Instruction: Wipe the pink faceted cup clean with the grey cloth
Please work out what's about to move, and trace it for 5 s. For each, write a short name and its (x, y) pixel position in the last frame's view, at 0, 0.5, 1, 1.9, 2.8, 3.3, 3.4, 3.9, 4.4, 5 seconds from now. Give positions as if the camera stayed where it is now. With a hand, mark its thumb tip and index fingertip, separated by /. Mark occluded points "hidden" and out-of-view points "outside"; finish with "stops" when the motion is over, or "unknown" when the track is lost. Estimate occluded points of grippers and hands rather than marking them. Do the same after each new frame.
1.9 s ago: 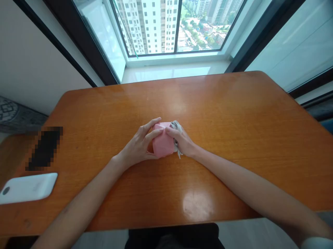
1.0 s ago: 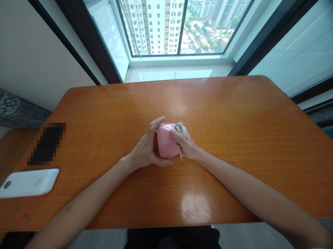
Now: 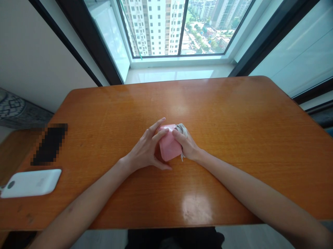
left hand: (170, 170)/(165, 127) (173, 161)/(166, 125) (173, 163)/(170, 132) (172, 165)/(166, 127) (174, 164)/(166, 125) (172, 168)/(166, 128) (173, 166)/(165, 127) (169, 163)/(167, 132) (169, 169)/(164, 128) (173, 169)/(162, 121)
right hand: (170, 130)/(169, 140) (172, 135)/(170, 143) (173, 130)/(171, 142) (168, 142)/(170, 146) (166, 140)/(171, 145) (169, 141)/(171, 145) (168, 143)/(169, 146) (168, 139)/(173, 147) (171, 136)/(173, 145) (177, 130)/(174, 142)

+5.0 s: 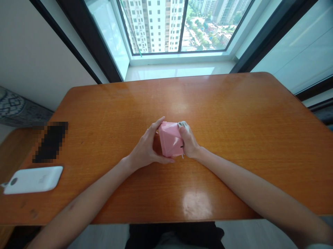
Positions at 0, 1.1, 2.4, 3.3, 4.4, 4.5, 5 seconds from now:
grey cloth: (183, 127) (183, 136) (183, 127) (183, 136) stops
left hand: (173, 166)/(163, 118) (173, 163)/(167, 126) (174, 168)/(162, 118) (168, 152)/(170, 129) (170, 155)/(175, 142) stops
right hand: (178, 127)/(175, 139) (171, 145)/(171, 147) (173, 124)/(173, 137) (175, 108)/(166, 130) (177, 114)/(180, 131) (177, 115)/(181, 131) (178, 117)/(174, 133)

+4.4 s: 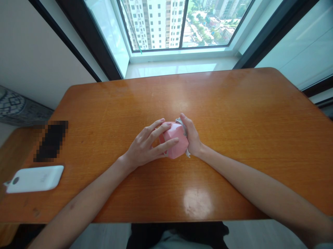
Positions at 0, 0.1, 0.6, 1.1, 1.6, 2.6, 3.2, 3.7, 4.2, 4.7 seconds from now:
pink faceted cup: (175, 140) (175, 140) (174, 140) (174, 141) (172, 143) (172, 143) (170, 142) (169, 143) stops
grey cloth: (185, 133) (185, 133) (185, 133) (184, 134) (185, 157) (181, 127) (182, 131) (183, 135) stops
left hand: (171, 154)/(177, 141) (171, 154)/(177, 141) (171, 155)/(175, 140) (171, 159)/(174, 138) (173, 161)/(169, 129) (175, 169)/(166, 127) (174, 161)/(164, 126) (168, 145)/(164, 134) (160, 132)/(168, 131) (171, 165)/(167, 123)
right hand: (178, 112)/(181, 129) (179, 113)/(182, 129) (179, 115)/(175, 132) (179, 117)/(173, 135) (177, 121)/(171, 137) (178, 123)/(170, 136) (174, 128)/(171, 141) (170, 136)/(173, 146) (166, 141)/(172, 147) (166, 136)/(176, 145)

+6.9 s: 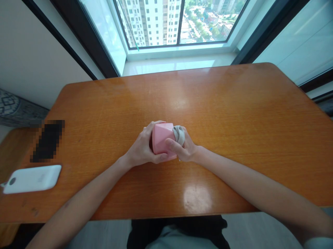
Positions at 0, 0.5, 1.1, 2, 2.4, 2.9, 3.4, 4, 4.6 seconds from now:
grey cloth: (179, 136) (179, 137) (176, 140) (177, 130) (177, 129) (177, 130) (179, 133) stops
left hand: (171, 158)/(165, 125) (169, 146)/(167, 134) (154, 152)/(160, 116) (175, 168)/(159, 119) (175, 157)/(163, 124) (176, 159)/(165, 126) (177, 163)/(163, 122) (175, 167)/(159, 117) (165, 154)/(164, 134)
right hand: (161, 142)/(171, 147) (161, 145)/(172, 148) (158, 149)/(174, 151) (163, 129)/(172, 139) (164, 126)/(170, 137) (163, 127)/(170, 138) (162, 140)/(170, 143) (160, 142)/(173, 147) (159, 142)/(174, 146)

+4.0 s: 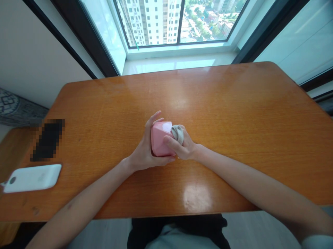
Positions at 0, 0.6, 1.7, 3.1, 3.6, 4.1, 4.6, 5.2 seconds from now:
pink faceted cup: (163, 139) (164, 140) (165, 139) (166, 140) (163, 141) (163, 142) (160, 145) (158, 146)
grey cloth: (177, 135) (177, 134) (178, 131) (181, 132) (178, 136) (179, 138) (175, 148) (172, 154)
left hand: (175, 166)/(159, 116) (166, 153)/(164, 133) (162, 155)/(161, 134) (169, 165)/(160, 126) (166, 160)/(157, 126) (162, 149)/(157, 130) (155, 133)/(158, 135) (152, 129)/(161, 136)
right hand: (160, 141)/(173, 146) (159, 141)/(174, 145) (163, 135)/(169, 142) (164, 138)/(162, 140) (163, 144)/(168, 148) (162, 148)/(173, 151) (160, 161)/(169, 156) (156, 167)/(163, 156)

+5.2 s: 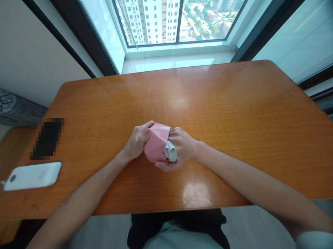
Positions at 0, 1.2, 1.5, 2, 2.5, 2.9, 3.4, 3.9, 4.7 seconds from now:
pink faceted cup: (157, 143) (157, 139) (161, 137) (165, 133) (166, 138) (163, 141) (161, 142) (163, 136) (167, 138)
grey cloth: (171, 151) (171, 141) (176, 131) (180, 141) (178, 153) (178, 136) (175, 149) (179, 130) (183, 146)
left hand: (151, 126)/(160, 133) (146, 120)/(160, 122) (148, 123)/(159, 116) (169, 154)/(159, 115) (169, 159)/(162, 121) (166, 162)/(159, 123) (162, 165)/(166, 133) (165, 167)/(156, 113) (170, 164)/(160, 115)
right hand: (155, 164)/(162, 153) (152, 150)/(164, 150) (158, 126)/(167, 135) (162, 113)/(162, 124) (172, 117)/(166, 132) (161, 145)/(166, 146) (160, 162)/(166, 154) (162, 130)/(168, 139) (164, 115)/(162, 125)

